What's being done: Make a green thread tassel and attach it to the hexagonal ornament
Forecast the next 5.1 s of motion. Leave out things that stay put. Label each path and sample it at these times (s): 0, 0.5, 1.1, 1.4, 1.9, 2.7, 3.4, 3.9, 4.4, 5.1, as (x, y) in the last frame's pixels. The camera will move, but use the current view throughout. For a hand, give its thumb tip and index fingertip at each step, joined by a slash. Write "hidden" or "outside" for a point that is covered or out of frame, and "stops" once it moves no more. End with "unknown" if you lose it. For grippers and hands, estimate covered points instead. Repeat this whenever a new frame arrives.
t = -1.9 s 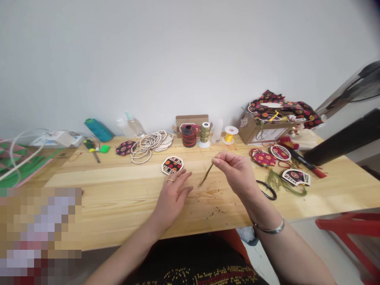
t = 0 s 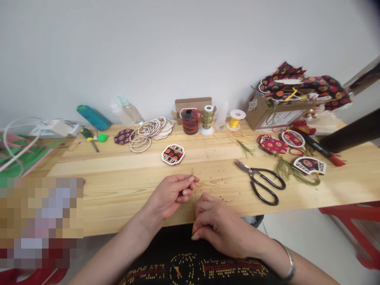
green thread tassel bundle: (194, 195) (192, 192) (195, 195) (195, 196) (196, 196) (192, 195) (190, 193) (188, 190) (185, 190) (190, 189)
black-handled scissors: (259, 179) (259, 179) (259, 179) (259, 179) (259, 179) (255, 176) (255, 178) (253, 178) (226, 197) (218, 188)
left hand: (198, 181)/(199, 182) (195, 177)/(196, 181) (198, 182)/(195, 196) (198, 183)/(195, 197) (200, 181)/(198, 186) (193, 177)/(195, 179) (193, 172)/(195, 174) (193, 170)/(194, 172) (189, 169)/(192, 172) (192, 169)/(197, 172)
right hand: (190, 236)/(193, 240) (206, 202)/(203, 206) (194, 180)/(193, 178) (194, 177)/(198, 183) (193, 175)/(198, 182) (264, 182)/(260, 174) (261, 187)/(259, 176) (262, 186)/(259, 180) (223, 205)/(223, 206) unknown

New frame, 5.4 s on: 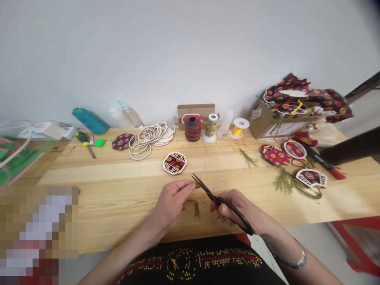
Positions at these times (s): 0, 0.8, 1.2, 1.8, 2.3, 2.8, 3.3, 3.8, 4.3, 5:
green thread tassel bundle: (195, 203) (196, 205) (184, 200) (184, 200) (194, 205) (197, 207) (198, 205) (191, 200) (184, 199) (187, 173)
black-handled scissors: (224, 205) (226, 209) (228, 224) (255, 195) (267, 196) stops
left hand: (197, 184)/(201, 186) (198, 186)/(202, 188) (186, 178)/(186, 178) (185, 176)/(187, 179) (199, 184)/(202, 190) (195, 183)/(204, 189) (201, 191)/(202, 196) (189, 188)/(191, 191) (181, 183)/(184, 185) (189, 177)/(194, 176)
right hand: (219, 209)/(214, 214) (220, 213)/(215, 219) (219, 242)/(229, 237) (258, 200)/(261, 203) (206, 196)/(203, 177) (203, 182)/(202, 189) (203, 182)/(203, 190) (207, 169)/(204, 173) (199, 177)/(198, 178) (206, 184)/(202, 191)

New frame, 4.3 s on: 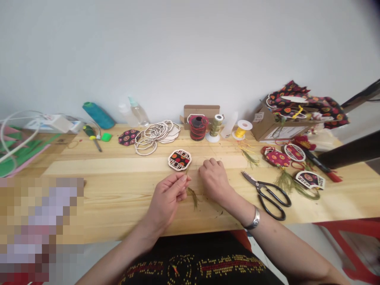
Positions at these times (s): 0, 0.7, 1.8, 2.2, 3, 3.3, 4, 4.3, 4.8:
green thread tassel bundle: (191, 192) (194, 168) (195, 169) (195, 167) (187, 179) (175, 189) (198, 178) (207, 181) (214, 176)
left hand: (189, 177)/(191, 179) (196, 171)/(201, 171) (202, 160)/(203, 162) (201, 153)/(201, 156) (190, 155)/(190, 159) (177, 168)/(176, 168) (202, 173)/(205, 176) (211, 178)/(213, 187) (210, 181)/(213, 186)
right hand: (203, 174)/(202, 175) (212, 179)/(208, 185) (209, 152)/(207, 163) (225, 117)/(202, 128) (268, 62)/(230, 79) outside/(275, 37) (214, 175)/(210, 173) (208, 178)/(206, 172) (219, 162)/(225, 171)

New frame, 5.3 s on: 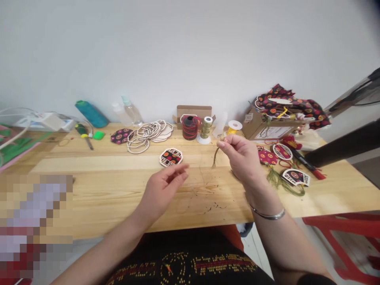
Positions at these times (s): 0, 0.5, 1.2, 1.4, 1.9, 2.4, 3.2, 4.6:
green thread tassel bundle: (216, 155) (196, 181) (192, 198) (190, 198) (189, 201) (188, 196) (193, 197) (193, 209)
left hand: (188, 175)/(189, 168) (201, 185)/(196, 191) (198, 184)/(196, 190) (197, 185)/(194, 190) (195, 185)/(194, 192) (192, 185)/(194, 190) (194, 195)/(189, 210) (195, 189)/(199, 197)
right hand: (218, 142)/(224, 151) (199, 191)/(197, 198) (191, 221)/(194, 228) (189, 231)/(190, 236) (188, 252)/(185, 248) (206, 182)/(204, 188) (194, 195)/(195, 193) (198, 187)/(200, 193)

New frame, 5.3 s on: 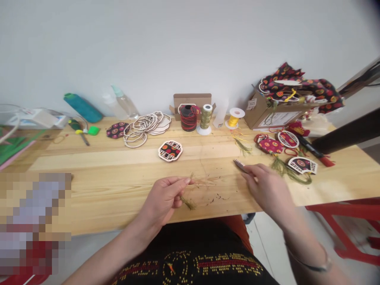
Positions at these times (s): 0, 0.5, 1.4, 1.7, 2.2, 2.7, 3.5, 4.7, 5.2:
green thread tassel bundle: (186, 199) (185, 197) (185, 203) (185, 204) (175, 193) (177, 194) (178, 194) (192, 202) (193, 204)
black-handled scissors: (248, 172) (253, 178) (223, 202) (221, 202) (227, 214) (255, 178) (260, 182) (267, 182) (267, 182)
left hand: (193, 179)/(193, 184) (192, 176)/(192, 179) (196, 182)/(199, 184) (195, 184)/(199, 187) (183, 172)/(183, 170) (185, 173)/(185, 173) (185, 174)/(185, 175) (194, 180)/(201, 188) (201, 188)/(205, 188)
right hand: (243, 173)/(240, 171) (261, 185)/(257, 176) (220, 210)/(214, 215) (218, 209)/(212, 215) (219, 241)/(236, 227) (256, 184)/(261, 186) (261, 186)/(262, 185) (199, 177)/(201, 185) (199, 180)/(203, 190)

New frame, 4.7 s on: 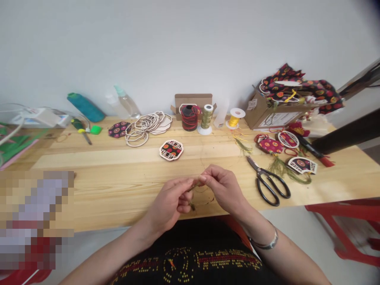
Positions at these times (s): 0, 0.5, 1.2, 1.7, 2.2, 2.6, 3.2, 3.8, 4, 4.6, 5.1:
green thread tassel bundle: (193, 199) (193, 201) (186, 189) (188, 191) (187, 191) (186, 191) (196, 185) (185, 187) (187, 186) (196, 182) (197, 183)
left hand: (195, 178)/(202, 186) (202, 187)/(206, 186) (189, 177)/(190, 177) (194, 178)/(199, 176) (189, 173)/(191, 174) (188, 172)/(190, 175) (195, 186)/(200, 190) (188, 179)/(193, 180) (188, 177)/(193, 176) (196, 182)/(204, 184) (197, 183)/(199, 195)
right hand: (199, 176)/(202, 183) (200, 178)/(204, 188) (234, 165)/(232, 171) (209, 183)/(207, 190) (208, 170)/(201, 167) (197, 176)/(198, 190) (203, 169)/(205, 173) (214, 166)/(215, 172) (206, 187)/(203, 194) (200, 177)/(199, 178) (201, 175)/(200, 176)

